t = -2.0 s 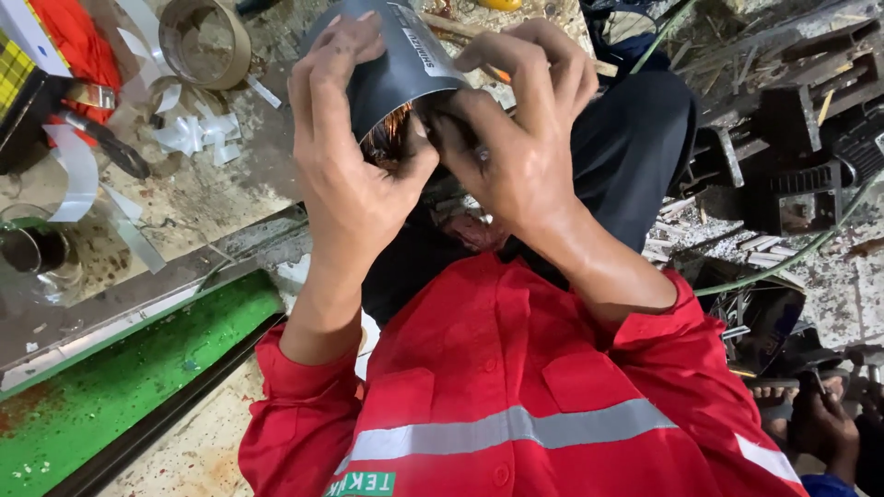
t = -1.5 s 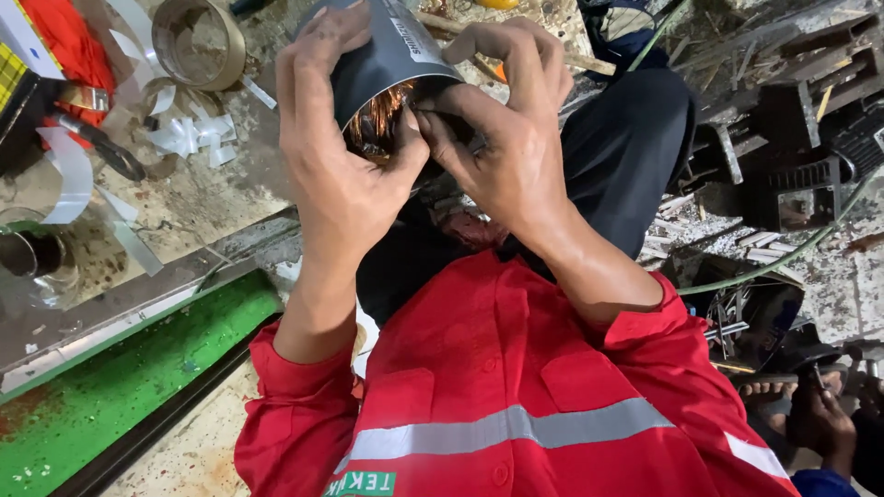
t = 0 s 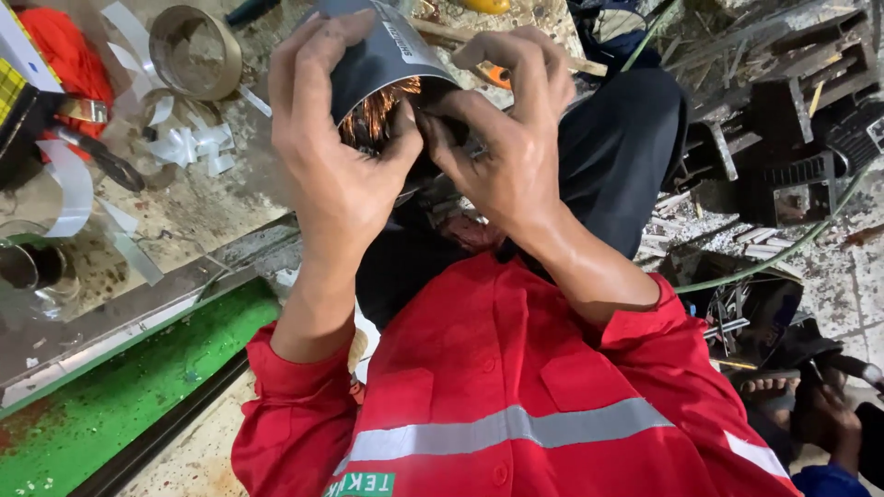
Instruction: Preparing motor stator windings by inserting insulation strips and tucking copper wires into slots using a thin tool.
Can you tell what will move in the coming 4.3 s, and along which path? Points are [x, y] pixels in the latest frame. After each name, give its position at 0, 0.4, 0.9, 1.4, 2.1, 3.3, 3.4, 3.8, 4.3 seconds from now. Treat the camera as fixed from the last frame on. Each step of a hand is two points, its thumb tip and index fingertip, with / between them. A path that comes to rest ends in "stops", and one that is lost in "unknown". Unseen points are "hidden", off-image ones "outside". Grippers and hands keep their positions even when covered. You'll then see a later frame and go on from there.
gray motor stator with copper windings: [387, 80] [386, 79] [385, 84] [389, 79] [389, 84] [385, 87] [377, 85] [363, 81] [342, 96]
left hand: [396, 107]/[359, 30] [394, 117]/[362, 31] [395, 115]/[365, 34] [405, 109]/[362, 33] [387, 98]/[349, 34] [335, 100]/[302, 12] [317, 84]/[292, 13] [291, 65]/[277, 18] [247, 108]/[240, 51]
right hand: [425, 104]/[440, 107] [431, 105]/[452, 112] [430, 104]/[444, 111] [438, 97]/[449, 108] [422, 104]/[445, 31] [401, 168]/[414, 113] [398, 157]/[413, 126] [389, 175]/[404, 112] [430, 163]/[446, 141]

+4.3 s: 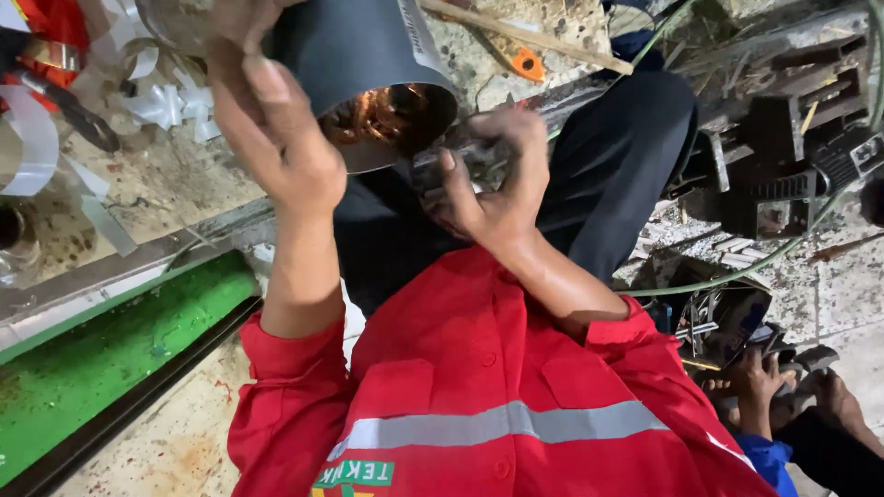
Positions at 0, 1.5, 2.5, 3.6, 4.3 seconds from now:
gray motor stator with copper windings: [366, 72] [391, 96] [384, 69] [378, 78] [381, 71]
left hand: [260, 74]/[256, 8] [411, 176]/[355, 114] [379, 133]/[318, 65] [373, 122]/[313, 60] [354, 114]/[307, 44]
right hand: [450, 154]/[469, 132] [408, 179]/[456, 136] [406, 169]/[437, 117] [435, 162]/[447, 106] [415, 151]/[455, 86]

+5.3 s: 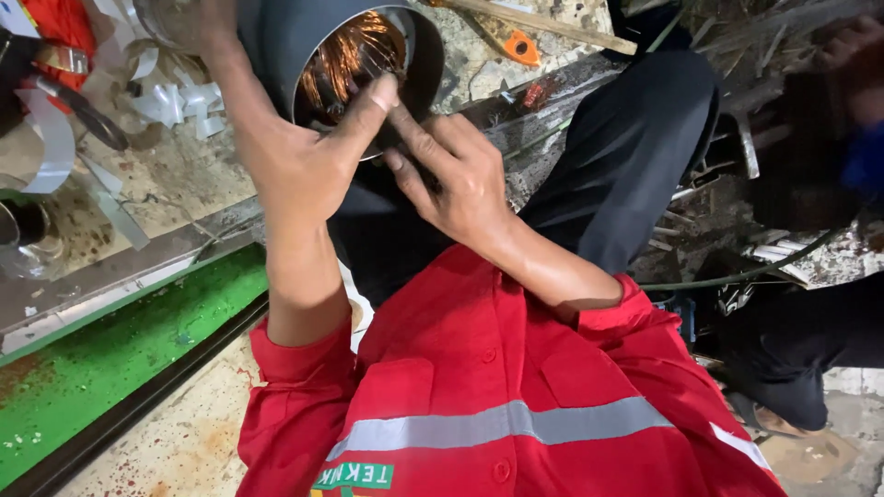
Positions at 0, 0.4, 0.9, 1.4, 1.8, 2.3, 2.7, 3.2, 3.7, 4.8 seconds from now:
gray motor stator with copper windings: [348, 62] [352, 59] [355, 61] [331, 54] [339, 55] [341, 59] [341, 62] [338, 48] [342, 57] [349, 61]
long thin wooden stick: [539, 22] [539, 22] [539, 22] [539, 22] [566, 10] [627, 134] [598, 115] [762, 168] [630, 195] [592, 227]
left hand: [384, 76]/outside [389, 76]/outside [365, 98]/outside [349, 63]/outside [326, 51]/outside [316, 66]/outside [317, 72]/outside [276, 42]/outside [296, 66]/outside [298, 69]/outside
right hand: [391, 154]/[395, 104] [389, 161]/[400, 109] [396, 177]/[431, 79] [516, 49]/[509, 24] [563, 2]/[575, 7] [556, 118]/[558, 111] [547, 118]/[584, 102] [834, 185]/[786, 171] [638, 197]/[647, 192] [468, 158]/[473, 127]

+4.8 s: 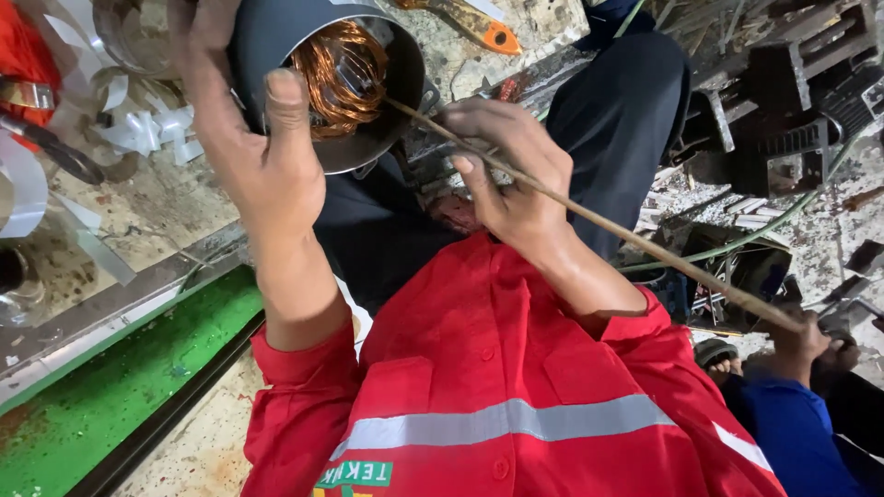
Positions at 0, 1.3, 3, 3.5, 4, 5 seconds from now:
gray motor stator with copper windings: [329, 72] [323, 76] [345, 87] [351, 91] [370, 86] [387, 96]
long thin wooden stick: [587, 214] [548, 272] hidden hidden hidden hidden
small white insulation strip: [486, 8] [486, 8] [482, 11] [485, 14] [421, 129] hidden
left hand: [278, 85]/outside [298, 95]/outside [364, 98]/[261, 17] [325, 138]/[295, 31] [340, 140]/[321, 48] [360, 146]/[338, 53]
right hand: [458, 158]/[459, 126] [460, 173]/[447, 150] [502, 3]/outside [503, 33]/[507, 31] [440, 157]/[443, 142] [439, 142]/[450, 129]

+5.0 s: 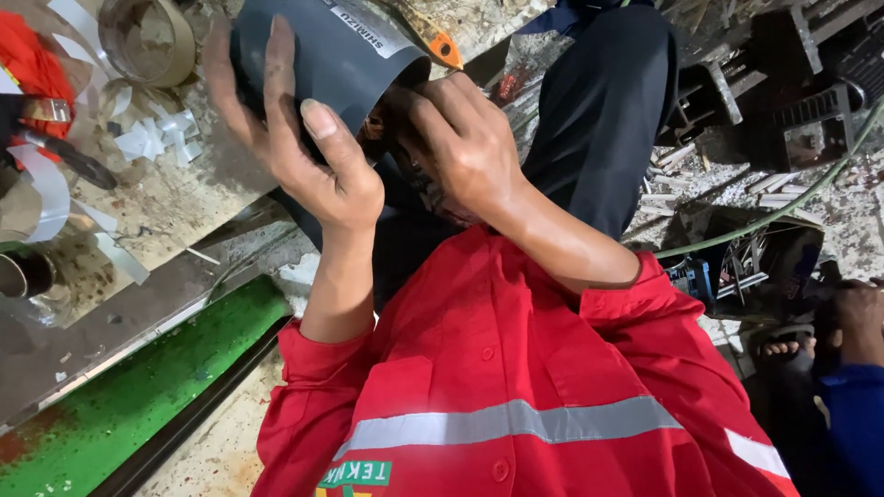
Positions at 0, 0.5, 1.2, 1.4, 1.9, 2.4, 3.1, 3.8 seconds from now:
right hand: [400, 113]/[412, 100] [399, 108]/[411, 100] [400, 109]/[390, 86] [411, 94]/[414, 81] [378, 93]/[382, 68] [402, 87]/[422, 88] [404, 155]/[401, 91] [416, 169]/[395, 84]

